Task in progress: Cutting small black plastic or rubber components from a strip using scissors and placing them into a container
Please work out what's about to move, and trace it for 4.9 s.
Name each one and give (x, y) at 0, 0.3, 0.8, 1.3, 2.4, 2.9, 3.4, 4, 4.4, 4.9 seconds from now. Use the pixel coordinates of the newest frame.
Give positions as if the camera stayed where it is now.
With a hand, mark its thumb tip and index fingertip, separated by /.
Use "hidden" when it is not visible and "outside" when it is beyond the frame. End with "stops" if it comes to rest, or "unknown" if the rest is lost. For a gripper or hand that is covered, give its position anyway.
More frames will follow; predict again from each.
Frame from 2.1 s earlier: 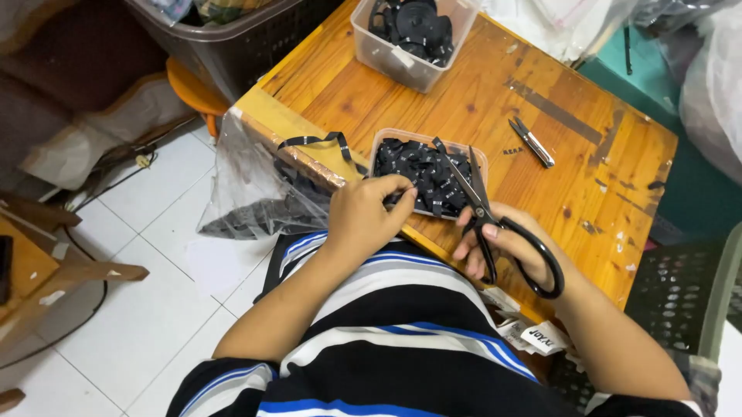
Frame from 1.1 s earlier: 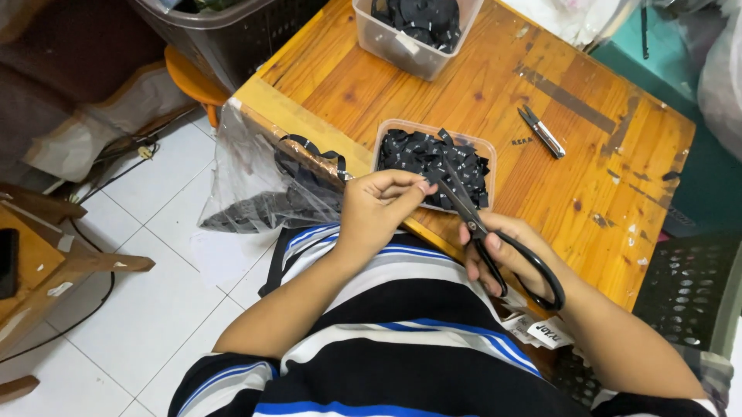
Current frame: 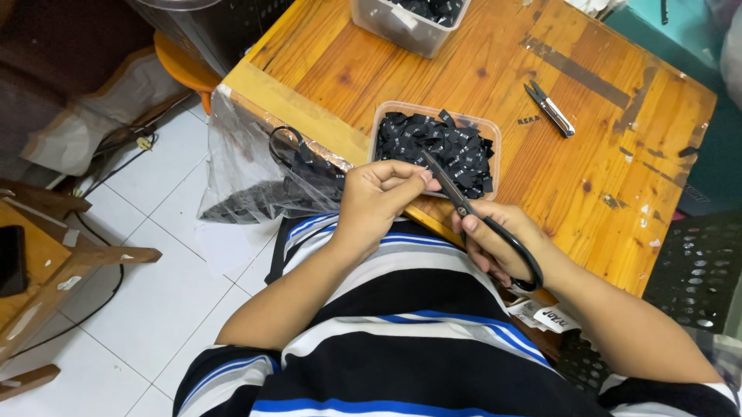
large black scissors: (466, 211) (511, 189) (547, 164) (551, 166) (472, 212) (513, 188) (565, 161) (536, 172) (527, 187) (477, 221)
black printed label strip: (417, 174) (437, 188) (464, 201) (451, 189) (422, 175) (448, 191) (465, 199) (466, 208) (444, 191) (418, 158)
left hand: (431, 176)/(436, 170) (437, 181)/(442, 177) (456, 212)/(462, 203) (443, 195)/(448, 184) (431, 176)/(434, 172) (443, 188)/(450, 189) (453, 209)/(460, 202) (462, 220)/(469, 208) (441, 187)/(448, 179) (415, 161)/(418, 155)
right hand: (469, 216)/(456, 237) (487, 211)/(482, 187) (488, 194)/(520, 163) (515, 201)/(521, 165) (468, 215)/(459, 235) (470, 226)/(483, 186) (502, 189)/(539, 159) (477, 202)/(508, 175) (500, 238)/(494, 190) (480, 250)/(452, 220)

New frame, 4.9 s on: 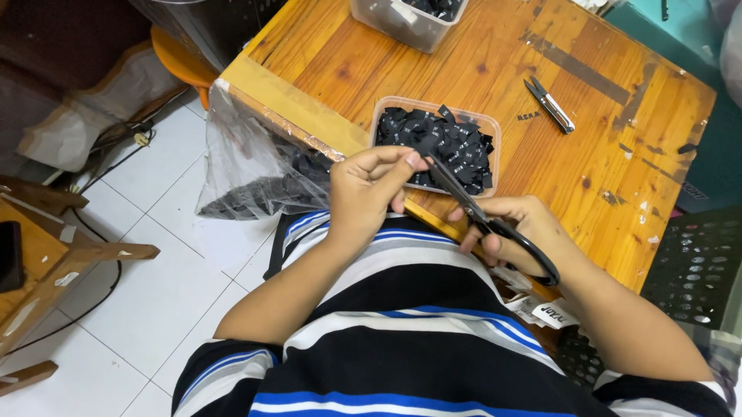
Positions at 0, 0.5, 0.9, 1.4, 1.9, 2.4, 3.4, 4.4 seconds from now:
large black scissors: (478, 215) (474, 209) (472, 209) (502, 194) (523, 172) (524, 194) (476, 212) (513, 182)
black printed label strip: (419, 152) (423, 164) (423, 164) (426, 164) (462, 202) (431, 159) (422, 165) (456, 200)
left hand: (415, 155)/(418, 149) (424, 165)/(428, 159) (423, 165)/(428, 160) (426, 162)/(433, 163) (460, 214)/(462, 207) (431, 169)/(435, 160) (428, 167)/(432, 165) (451, 209)/(459, 205)
right hand: (481, 244)/(453, 215) (473, 215)/(455, 220) (467, 213)/(455, 223) (474, 210)/(472, 188) (471, 203)/(494, 167) (549, 267)/(488, 199) (492, 220)/(462, 230) (464, 220)/(485, 183)

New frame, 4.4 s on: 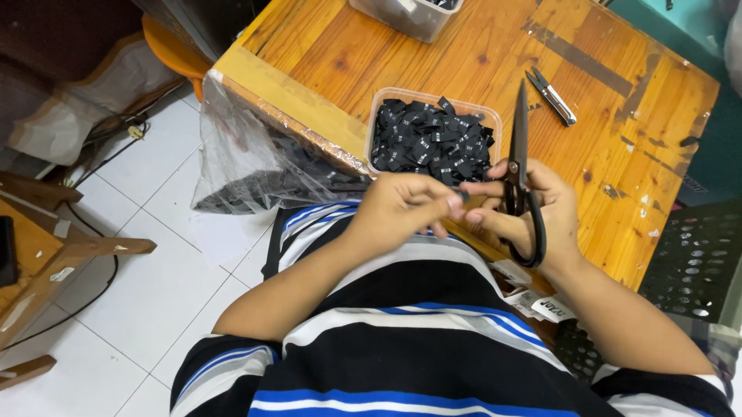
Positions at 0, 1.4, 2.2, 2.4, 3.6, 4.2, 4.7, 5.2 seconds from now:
large black scissors: (516, 176) (484, 203) (475, 203) (473, 202) (522, 169) (555, 148) (499, 200) (484, 203)
black printed label strip: (458, 195) (400, 132) (425, 161) (425, 161) (450, 180) (464, 187) (423, 137) (424, 148)
left hand: (453, 205)/(461, 200) (398, 139)/(408, 135) (432, 165)/(437, 168) (432, 165)/(438, 168) (450, 181)/(456, 186) (454, 198)/(461, 197) (419, 148)/(428, 138) (423, 156)/(430, 151)
right hand: (466, 215)/(487, 177) (465, 217)/(457, 204) (467, 208)/(456, 219) (464, 205)/(454, 218) (472, 203)/(494, 170) (496, 182)/(528, 151) (501, 229)/(471, 204) (486, 209)/(460, 219)

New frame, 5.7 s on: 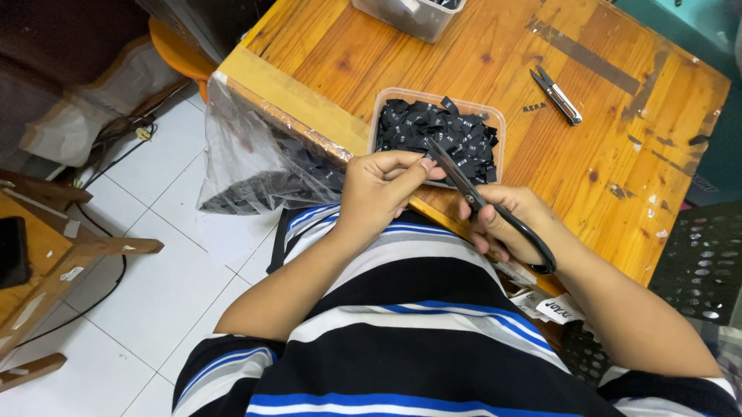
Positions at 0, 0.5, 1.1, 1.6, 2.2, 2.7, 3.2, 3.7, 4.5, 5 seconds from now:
large black scissors: (477, 202) (476, 202) (530, 172) (554, 167) (485, 205) (475, 203) (474, 204) (489, 196) (501, 203) (515, 171)
black printed label strip: (427, 158) (427, 156) (466, 203) (457, 176) (425, 151) (426, 156) (425, 156) (427, 153) (436, 165) (461, 190)
shallow clear container of cut black labels: (441, 138) (441, 138) (441, 138) (441, 138) (441, 138) (441, 138) (441, 138) (441, 138) (452, 158) (453, 159)
left hand: (427, 165)/(434, 162) (429, 162)/(437, 156) (467, 211)/(478, 216) (447, 181)/(454, 175) (420, 153)/(431, 150) (425, 160)/(434, 159) (427, 160)/(434, 157) (424, 156)/(436, 152) (436, 175)/(431, 126) (455, 197)/(456, 156)
right hand: (478, 206)/(461, 223) (476, 209)/(464, 223) (471, 204)/(502, 176) (529, 211)/(521, 164) (468, 223)/(464, 215) (460, 213)/(451, 213) (458, 209)/(456, 226) (462, 203)/(456, 184) (479, 215)/(483, 206) (465, 202)/(488, 164)

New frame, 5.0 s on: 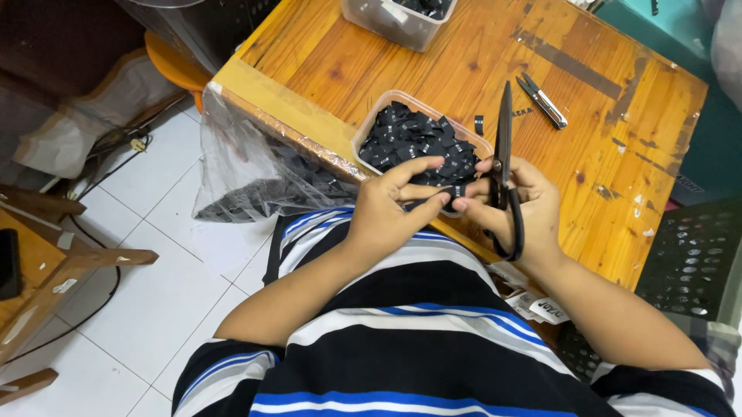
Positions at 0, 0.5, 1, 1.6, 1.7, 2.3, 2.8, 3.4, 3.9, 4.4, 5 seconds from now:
large black scissors: (502, 174) (524, 158) (536, 148) (546, 178) (546, 175) (523, 173) (549, 184) (505, 214) (516, 229) (509, 229) (503, 222)
black printed label strip: (450, 192) (446, 184) (446, 184) (467, 198) (465, 196) (465, 209) (444, 186) (427, 166) (425, 163) (435, 171) (436, 175)
left hand: (444, 200)/(444, 160) (425, 187)/(432, 169) (424, 204)/(427, 196) (452, 206)/(463, 214) (450, 202)/(464, 210) (461, 224)/(465, 212) (446, 195)/(449, 183) (424, 174)/(432, 167) (423, 174)/(429, 162) (431, 180)/(438, 174) (438, 190)/(440, 160)
right hand: (455, 204)/(476, 167) (478, 188)/(499, 154) (488, 178)/(511, 146) (491, 199)/(520, 167) (489, 195)/(519, 165) (475, 205)/(496, 169) (507, 241)/(519, 174) (504, 230)/(482, 226) (536, 242)/(500, 249) (527, 241)/(493, 248) (523, 233)/(487, 244)

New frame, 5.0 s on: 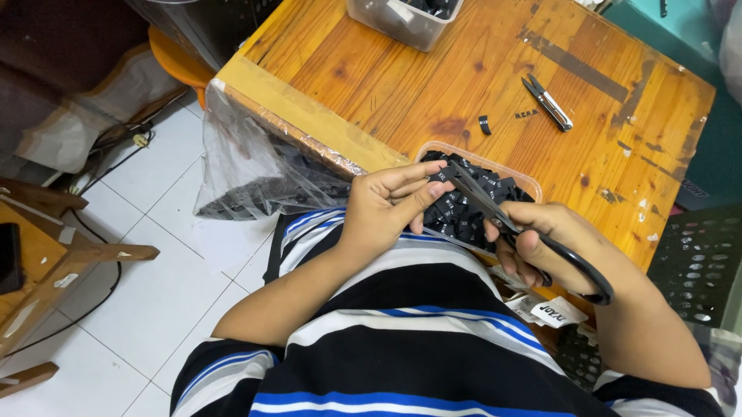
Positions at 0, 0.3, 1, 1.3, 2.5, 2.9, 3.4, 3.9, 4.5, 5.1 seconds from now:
large black scissors: (507, 226) (497, 222) (494, 223) (494, 222) (493, 223) (497, 211) (552, 152) (540, 139) (500, 119) (543, 149)
black printed label strip: (439, 177) (440, 180) (441, 180) (441, 180) (438, 176) (438, 174) (412, 153) (408, 152) (408, 183) (408, 184)
shallow clear container of cut black labels: (472, 199) (472, 199) (472, 199) (472, 199) (472, 199) (472, 199) (469, 202) (457, 172) (459, 178) (459, 178)
small black label piece: (485, 124) (485, 124) (485, 124) (485, 124) (485, 124) (485, 124) (485, 124) (485, 124) (490, 139) hidden
left hand: (441, 193)/(444, 162) (441, 196)/(442, 172) (441, 194)/(443, 170) (442, 195)/(443, 170) (432, 181)/(443, 175) (431, 180)/(441, 171) (406, 161)/(410, 150) (412, 158)/(415, 147) (426, 179)/(433, 172) (434, 177)/(441, 166)
right hand: (527, 238)/(490, 247) (514, 233)/(481, 245) (509, 228)/(476, 243) (505, 231)/(478, 244) (498, 234)/(479, 246) (504, 231)/(488, 240) (511, 181)/(547, 159) (510, 145)/(522, 133) (480, 133)/(496, 107) (501, 172)/(520, 144)

